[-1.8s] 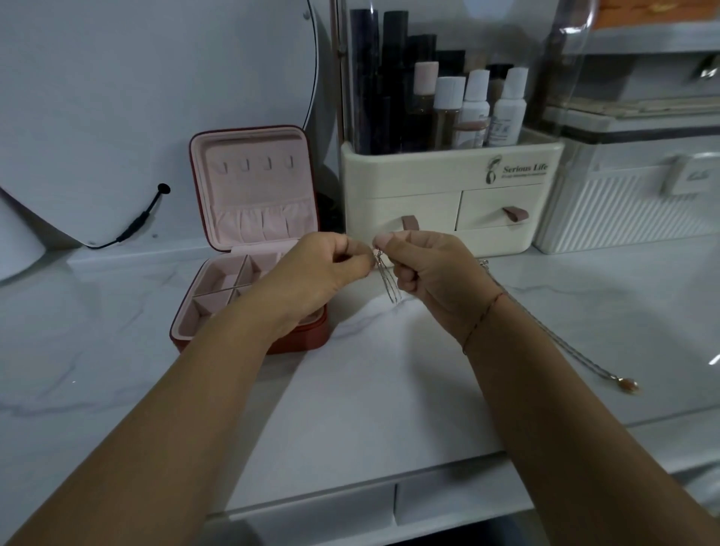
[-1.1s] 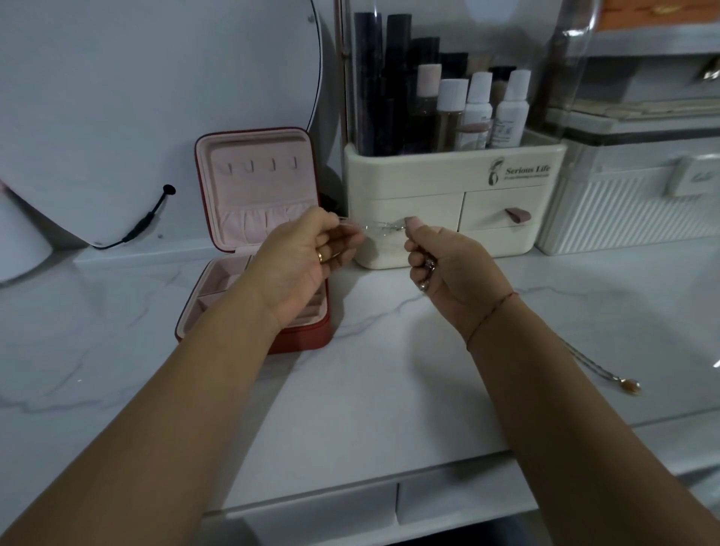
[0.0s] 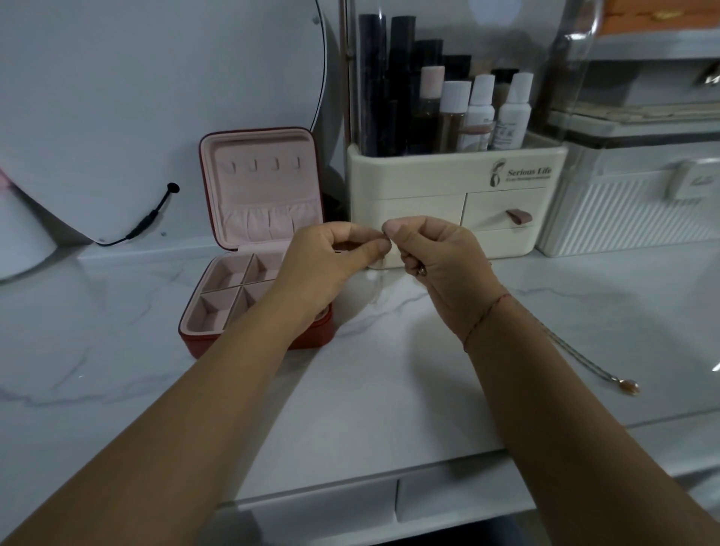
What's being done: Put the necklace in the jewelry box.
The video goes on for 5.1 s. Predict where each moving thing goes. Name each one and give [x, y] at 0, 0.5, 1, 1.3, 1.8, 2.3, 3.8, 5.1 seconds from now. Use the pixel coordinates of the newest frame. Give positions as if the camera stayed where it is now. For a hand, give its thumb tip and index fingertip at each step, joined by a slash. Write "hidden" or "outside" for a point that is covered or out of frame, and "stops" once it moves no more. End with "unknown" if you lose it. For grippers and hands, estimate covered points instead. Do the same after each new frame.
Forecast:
thin silver chain necklace: [384, 265] [375, 238] [380, 242] [383, 252] [387, 256] [387, 247] [396, 271] [381, 266]
left hand: [387, 241]/[388, 235] [371, 239]/[376, 237] [377, 236]/[379, 255] [380, 249]/[381, 254] [377, 243]/[379, 250] [362, 237]/[373, 248] [383, 252]/[385, 251] [381, 246]/[380, 250]
right hand: [388, 225]/[386, 233] [380, 237]/[375, 238] [386, 235]/[387, 246] [392, 230]/[391, 239] [400, 229]/[406, 247] [399, 227]/[405, 246] [389, 230]/[384, 226] [395, 233]/[395, 245]

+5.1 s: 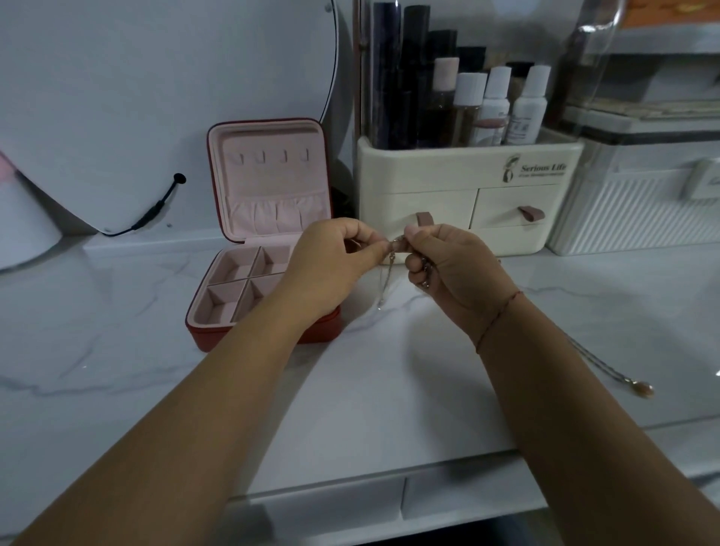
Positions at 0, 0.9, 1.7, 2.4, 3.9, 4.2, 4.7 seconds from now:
thin silver chain necklace: [390, 261] [393, 270] [398, 239] [395, 266] [392, 251] [403, 234] [398, 263]
left hand: [391, 241]/[390, 245] [384, 250]/[380, 264] [380, 231]/[379, 250] [395, 241]/[396, 242] [366, 217]/[368, 228] [366, 209]/[367, 224] [405, 246]/[403, 249]
right hand: [406, 228]/[405, 240] [406, 228]/[409, 242] [416, 216]/[406, 228] [399, 224]/[393, 222] [400, 224]/[410, 242] [412, 218]/[414, 233] [402, 215]/[403, 221]

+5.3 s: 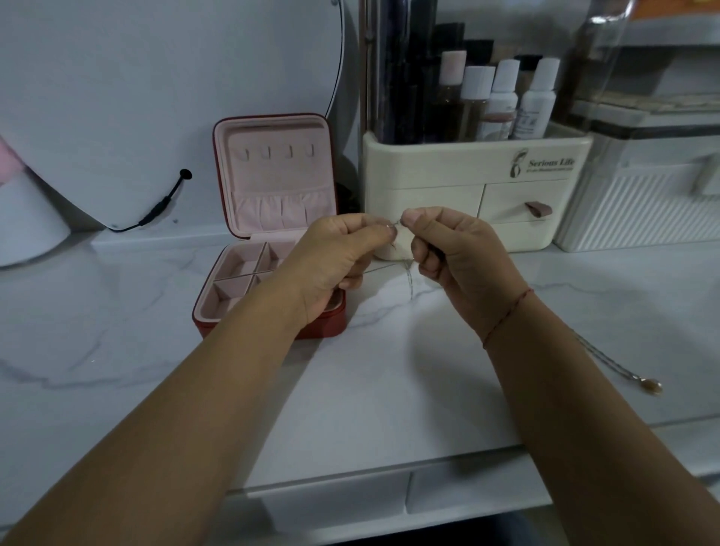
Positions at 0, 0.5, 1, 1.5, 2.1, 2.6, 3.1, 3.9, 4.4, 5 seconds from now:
thin silver chain necklace: [407, 257] [373, 236] [386, 235] [403, 269] [392, 272] [391, 272] [378, 271] [400, 271] [401, 269] [397, 257]
left hand: [387, 233]/[392, 235] [350, 219]/[352, 214] [331, 228]/[364, 216] [378, 249]/[399, 226] [402, 237]/[400, 238] [393, 227]/[397, 247] [388, 220]/[392, 240] [399, 234]/[401, 247] [390, 224]/[400, 239] [387, 226]/[385, 213]
right hand: [403, 216]/[403, 225] [388, 228]/[391, 240] [408, 213]/[407, 225] [405, 220]/[392, 220] [407, 217]/[402, 212] [407, 224]/[396, 217] [393, 233]/[395, 242] [405, 237]/[406, 235] [406, 234]/[398, 229] [405, 228]/[399, 220]

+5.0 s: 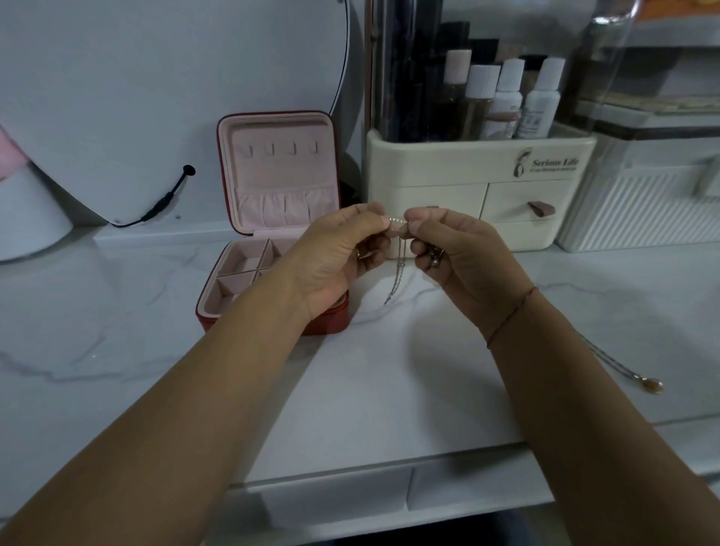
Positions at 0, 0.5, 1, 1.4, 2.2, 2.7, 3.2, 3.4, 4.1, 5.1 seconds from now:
thin silver chain necklace: [401, 254] [403, 228] [413, 248] [411, 236] [413, 259] [405, 231] [401, 230] [401, 230] [400, 222] [413, 257]
left hand: [391, 224]/[389, 211] [357, 203]/[351, 189] [383, 245]/[385, 231] [407, 241]/[406, 238] [419, 252]/[417, 250] [391, 223]/[394, 228] [387, 227]/[392, 230] [379, 229]/[384, 231] [361, 228]/[364, 221] [396, 214]/[408, 218]
right hand: [409, 226]/[403, 217] [425, 239]/[423, 223] [433, 222]/[425, 218] [431, 202]/[425, 193] [428, 202]/[418, 192] [417, 216]/[419, 211] [408, 224]/[423, 229] [422, 220]/[427, 224] [440, 202]/[432, 213] [417, 203]/[413, 213]

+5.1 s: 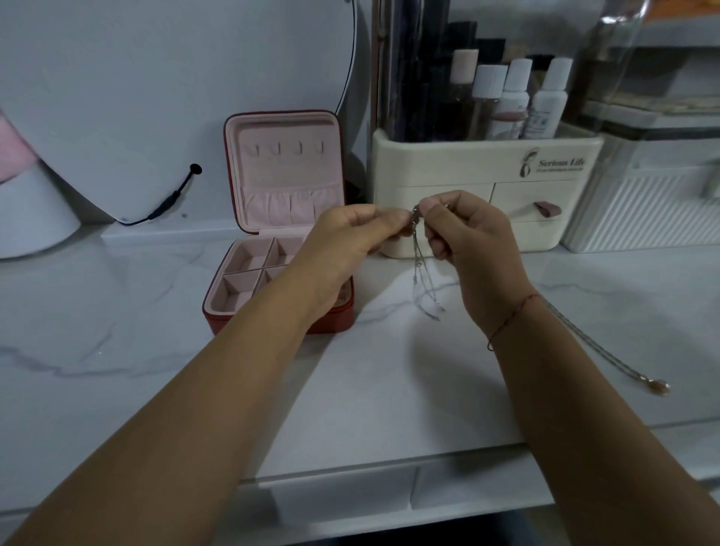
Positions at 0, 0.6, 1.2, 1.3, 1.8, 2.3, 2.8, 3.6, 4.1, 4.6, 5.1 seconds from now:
thin silver chain necklace: [419, 257] [401, 257] [395, 260] [399, 256] [413, 240] [418, 226] [412, 258] [406, 263] [404, 266] [406, 264] [399, 265]
left hand: [402, 213]/[414, 217] [409, 217]/[408, 223] [397, 230]/[406, 240] [398, 231]/[404, 233] [377, 216]/[385, 219] [370, 196]/[376, 214] [399, 218]/[407, 226] [406, 224]/[411, 231] [411, 223]/[411, 237] [405, 228]/[413, 237] [401, 224]/[409, 235]
right hand: [424, 203]/[419, 212] [417, 209]/[414, 215] [430, 201]/[417, 210] [432, 201]/[419, 212] [432, 206]/[430, 218] [468, 202]/[463, 212] [414, 212]/[411, 221] [414, 216]/[407, 216] [415, 214]/[410, 209] [418, 212]/[413, 207] [407, 223]/[400, 221]

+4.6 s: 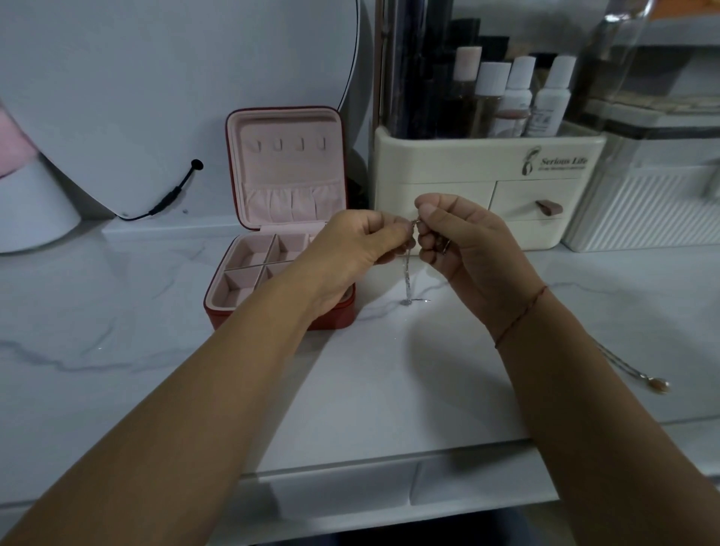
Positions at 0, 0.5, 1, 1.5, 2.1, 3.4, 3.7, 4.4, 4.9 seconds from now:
thin silver chain necklace: [407, 261] [400, 262] [400, 262] [411, 235] [417, 197] [397, 267] [407, 266] [404, 263] [399, 261]
left hand: [407, 226]/[415, 234] [402, 222]/[411, 233] [400, 223]/[407, 235] [396, 204]/[403, 219] [366, 190]/[369, 197] [407, 230]/[410, 225] [417, 240]/[416, 238] [402, 226]/[410, 238] [409, 223]/[408, 226]
right hand: [419, 210]/[415, 204] [408, 220]/[402, 218] [406, 229]/[410, 241] [423, 206]/[423, 217] [467, 193]/[466, 199] [419, 212]/[416, 208] [419, 213]/[418, 206] [414, 217]/[417, 208] [409, 223]/[400, 213]

